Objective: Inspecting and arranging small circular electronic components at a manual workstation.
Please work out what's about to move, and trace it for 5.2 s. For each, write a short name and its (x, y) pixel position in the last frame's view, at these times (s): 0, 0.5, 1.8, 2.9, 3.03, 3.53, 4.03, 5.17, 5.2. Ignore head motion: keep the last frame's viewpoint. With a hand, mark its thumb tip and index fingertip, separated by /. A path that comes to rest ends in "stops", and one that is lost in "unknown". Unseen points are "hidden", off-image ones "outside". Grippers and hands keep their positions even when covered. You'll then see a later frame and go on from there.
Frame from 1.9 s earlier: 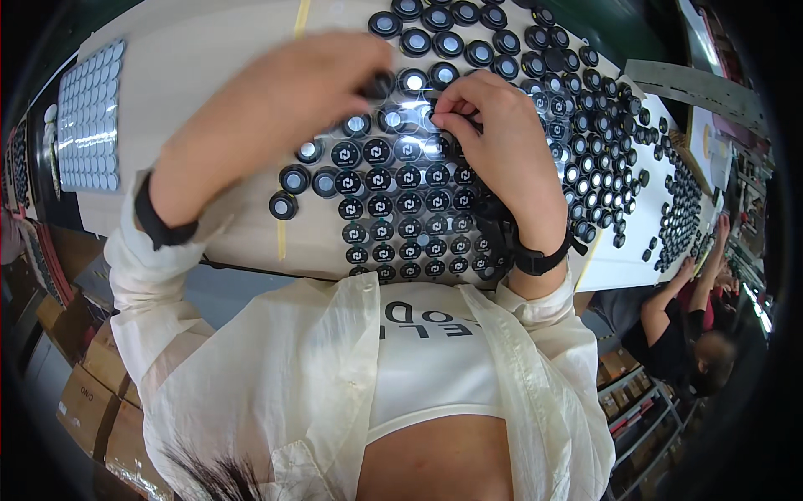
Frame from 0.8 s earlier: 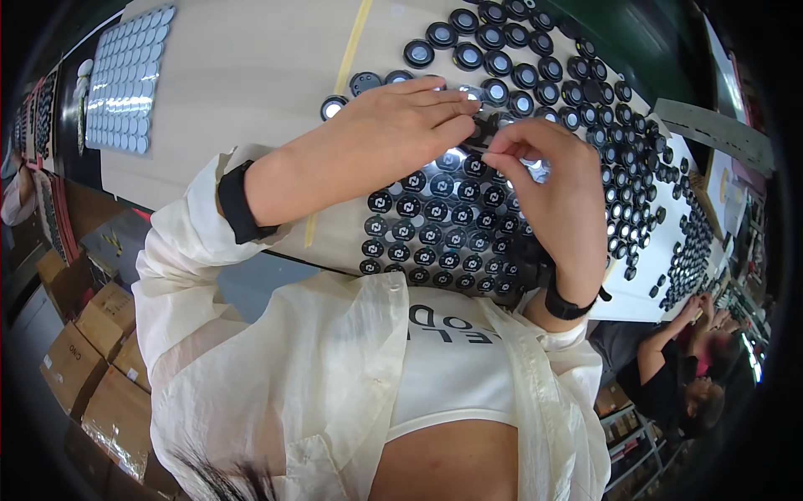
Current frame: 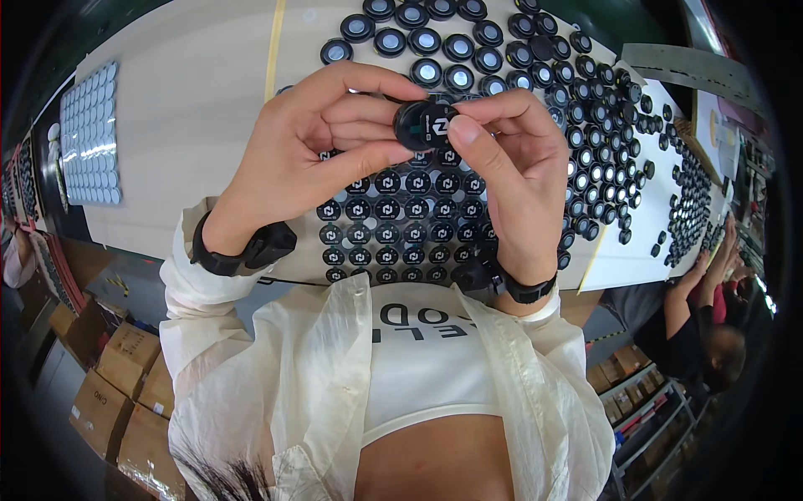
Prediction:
round black component: hidden hidden hidden hidden hidden (470, 125) (450, 129) (451, 109) (450, 105)
round black logo sticker: hidden hidden hidden hidden hidden (477, 145) (489, 149) (458, 109) (458, 106)
left hand: (392, 157)/(407, 90) (396, 147)/(401, 82) outside (419, 147)/(449, 121) (420, 147)/(447, 123) (421, 147)/(448, 122) (426, 157)/(452, 90) (431, 129)/(450, 77) (432, 121)/(450, 69)
right hand: (447, 135)/(457, 112) (435, 129)/(445, 111) (491, 134)/(495, 107) (489, 117)/(489, 108) (485, 118)/(486, 105) (490, 148)/(497, 135) (510, 166)/(519, 128) (474, 128)/(481, 97) (471, 127)/(478, 89)

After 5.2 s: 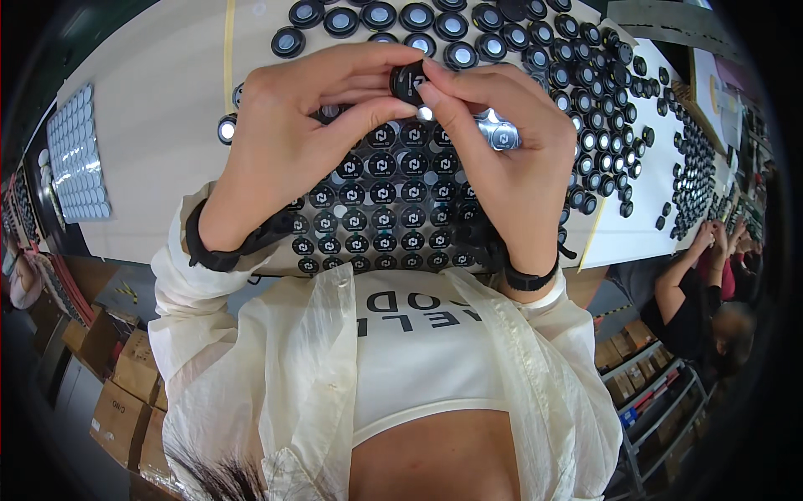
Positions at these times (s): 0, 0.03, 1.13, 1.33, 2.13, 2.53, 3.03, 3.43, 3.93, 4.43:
round black component: hidden hidden hidden (447, 93) (441, 85) (430, 79) (444, 76) (451, 75) (444, 76) (447, 62)
round black logo sticker: hidden hidden (478, 80) (478, 80) (541, 98) (474, 94) (459, 81) (457, 78) (450, 78) (452, 63)
left hand: (391, 107)/(405, 49) (390, 99)/(404, 41) outside (420, 103)/(449, 63) (411, 128)/(437, 65) (427, 117)/(430, 36) (434, 115)/(434, 38) (436, 111)/(452, 37) (424, 104)/(443, 43) (427, 93)/(440, 30)
right hand: (436, 100)/(441, 66) (433, 100)/(435, 58) (488, 98)/(493, 76) (485, 88)/(491, 67) (542, 112)/(555, 99) (487, 110)/(490, 62) (474, 96)/(478, 58) (474, 91)/(477, 58) (462, 90)/(466, 66) (465, 84)/(474, 49)

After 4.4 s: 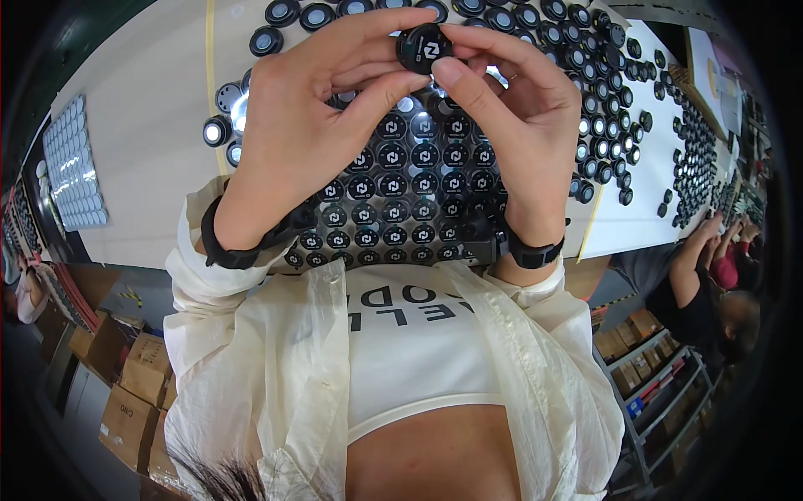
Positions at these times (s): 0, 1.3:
round black component: (423, 49) (437, 57)
left hand: (405, 81)/(415, 17) (391, 84)/(406, 57)
right hand: (442, 70)/(450, 33) (430, 95)/(454, 38)

